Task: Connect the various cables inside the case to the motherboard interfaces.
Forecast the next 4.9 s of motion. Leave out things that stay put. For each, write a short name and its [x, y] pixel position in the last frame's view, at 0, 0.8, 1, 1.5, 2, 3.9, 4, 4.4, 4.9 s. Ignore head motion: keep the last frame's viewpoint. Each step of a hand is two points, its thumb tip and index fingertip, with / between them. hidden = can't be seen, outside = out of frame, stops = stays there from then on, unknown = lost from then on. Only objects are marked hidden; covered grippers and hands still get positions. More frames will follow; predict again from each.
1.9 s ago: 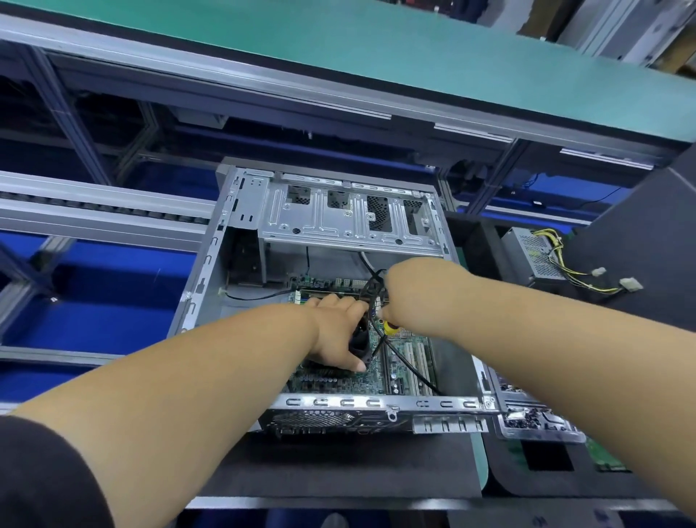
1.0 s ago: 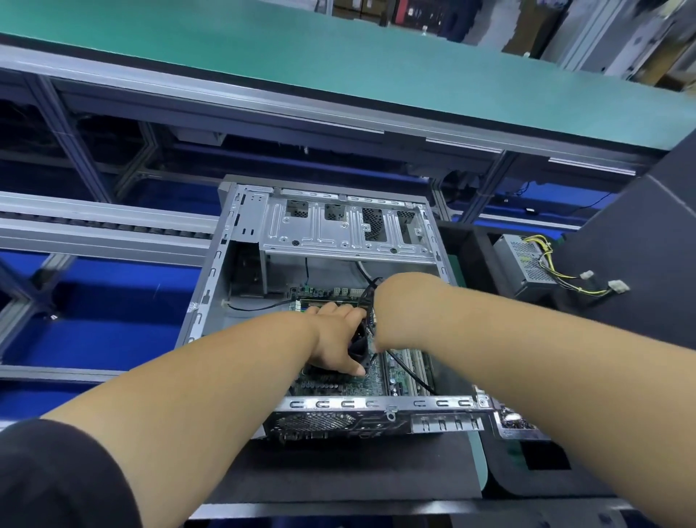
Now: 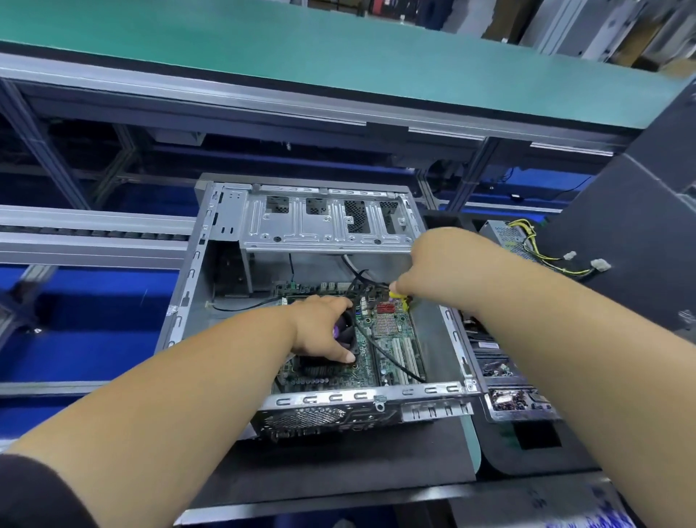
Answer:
yellow and black screwdriver: [396, 292] [477, 331] [478, 348] [480, 389] [480, 389] hidden hidden hidden hidden
left hand: [353, 357]/[351, 299] [333, 283]/[327, 266] [316, 264]/[315, 266] [366, 319]/[369, 313] [387, 314]/[386, 322] [260, 298]/[260, 294] [262, 295]/[264, 294] [301, 294]/[295, 300] [258, 324]/[253, 292]
right hand: [396, 275]/[428, 281] [471, 317]/[480, 339] [468, 357]/[473, 366] [464, 295]/[467, 301] [395, 280]/[393, 280] unknown

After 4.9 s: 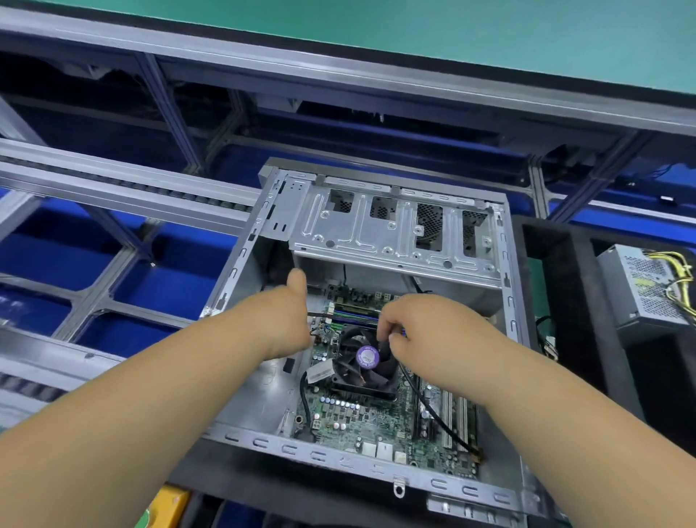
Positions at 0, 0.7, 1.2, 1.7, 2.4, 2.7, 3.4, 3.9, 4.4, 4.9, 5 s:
short black cable with white label: [319, 372] [309, 374] [286, 373] [274, 374] [282, 387] [298, 357] [272, 380] [276, 383] [274, 394] [280, 405] [282, 403]
left hand: [295, 333]/[297, 296] [314, 378]/[325, 370] [302, 356]/[299, 374] [300, 323]/[293, 334] [327, 349]/[318, 367] [330, 327]/[335, 346] [279, 327]/[284, 327] [274, 343]/[275, 348] [309, 358]/[306, 367] [318, 382]/[317, 398] [323, 378]/[322, 397]
right hand: [396, 333]/[380, 341] [348, 372]/[353, 369] [353, 308]/[347, 317] [366, 307]/[367, 321] [370, 309]/[369, 320] [352, 312]/[348, 319] [351, 304]/[338, 301] [361, 312]/[352, 320] [371, 317]/[363, 328] [370, 311]/[365, 322] [370, 308]/[363, 319]

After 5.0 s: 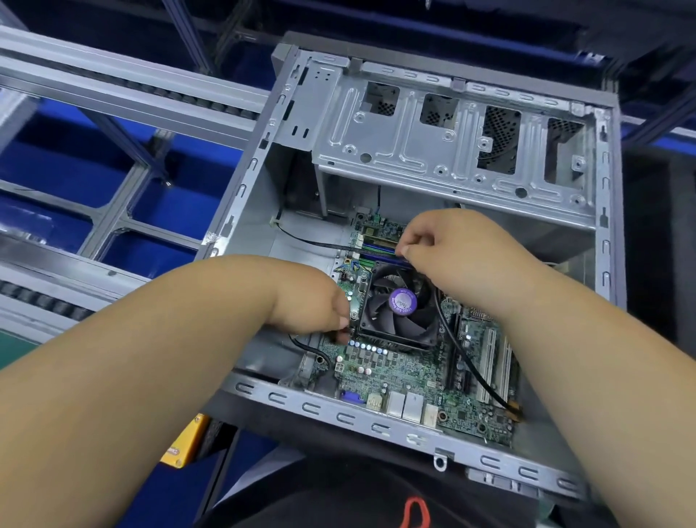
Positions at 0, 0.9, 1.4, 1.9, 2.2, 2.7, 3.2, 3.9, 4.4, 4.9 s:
short black cable with white label: [301, 344] [321, 353] [415, 368] [368, 369] [377, 380] [449, 378] hidden hidden [352, 313] [359, 321]
left hand: [349, 320]/[346, 340] [368, 354]/[371, 362] [408, 368]/[416, 366] [426, 346]/[422, 365] [425, 357]/[421, 368] [442, 372]/[440, 356] [424, 375]/[422, 367] [448, 389]/[441, 387] [404, 289]/[411, 300] [408, 300]/[416, 306]
right hand: [410, 244]/[400, 257] [440, 295]/[438, 306] [467, 305]/[470, 324] [443, 343]/[444, 341] [439, 365]/[450, 353] [461, 375]/[472, 375] [476, 288]/[459, 298] [472, 278]/[462, 281] [463, 280]/[453, 281] [416, 311]/[426, 301]

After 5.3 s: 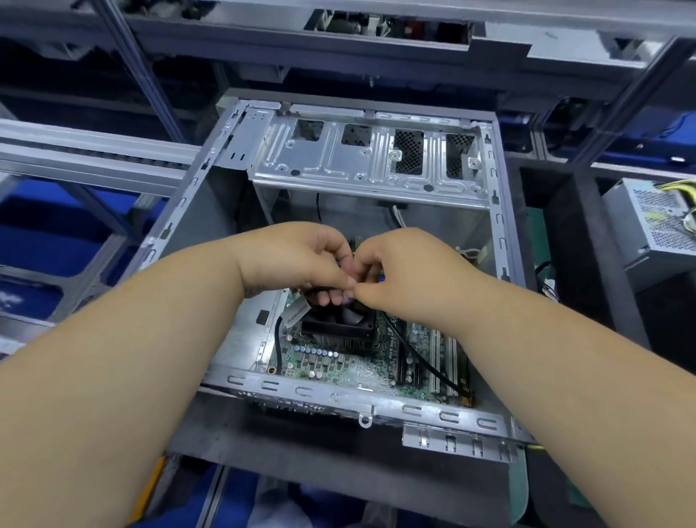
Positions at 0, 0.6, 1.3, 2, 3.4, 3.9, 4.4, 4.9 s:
short black cable with white label: [295, 311] [294, 311] [292, 313] [292, 313] [235, 324] stops
left hand: [348, 290]/[349, 282] [332, 281]/[348, 271] [322, 280]/[355, 274] [346, 291]/[351, 277] [258, 283]/[254, 296] [253, 283]/[252, 292] [247, 290]/[253, 305] [264, 299]/[270, 302]
right hand: [349, 292]/[351, 290] [340, 275]/[342, 269] [337, 296]/[335, 268] [349, 293]/[352, 283] [351, 277]/[352, 285] [358, 295]/[362, 301] [358, 303]/[356, 307] [353, 299]/[351, 306]

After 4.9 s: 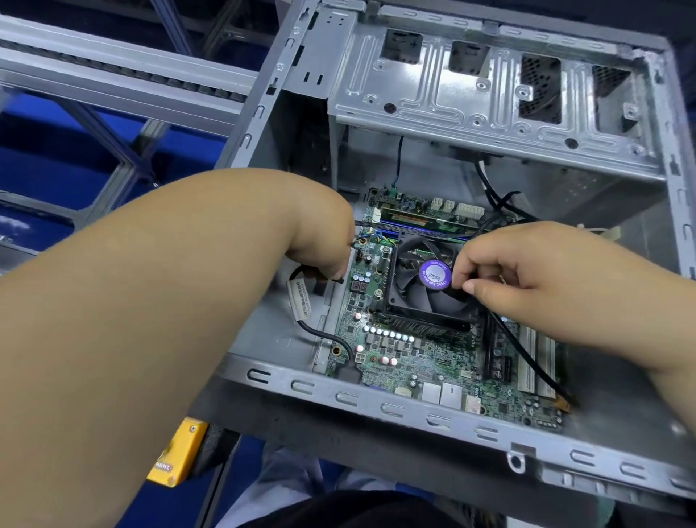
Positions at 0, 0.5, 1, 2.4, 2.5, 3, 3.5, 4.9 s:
short black cable with white label: [299, 298] [346, 315] [337, 326] [372, 304] [371, 306] [341, 327] [350, 329] [367, 340]
left hand: [333, 269]/[335, 271] [391, 344]/[400, 315] [354, 319]/[378, 322] [381, 293]/[384, 305] [382, 295]/[385, 308] [380, 352]/[385, 356] [391, 346]/[382, 331] unknown
right hand: [467, 288]/[457, 293] [408, 325]/[412, 320] [431, 358]/[403, 366] [414, 291]/[401, 322] [409, 297]/[397, 326] [394, 359]/[381, 365] [367, 369]/[366, 351] [371, 372]/[373, 364]

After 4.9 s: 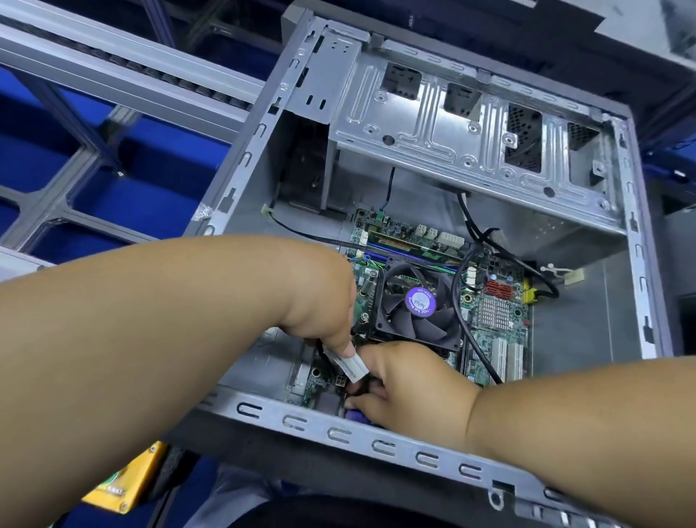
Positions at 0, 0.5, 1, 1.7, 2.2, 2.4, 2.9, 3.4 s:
right hand: [350, 396]/[355, 389] [347, 396]/[361, 390] [354, 400]/[361, 395] [493, 387]/[533, 373] [438, 341]/[443, 245] [429, 350]/[434, 265] [460, 264]/[488, 223] [550, 237]/[546, 242]

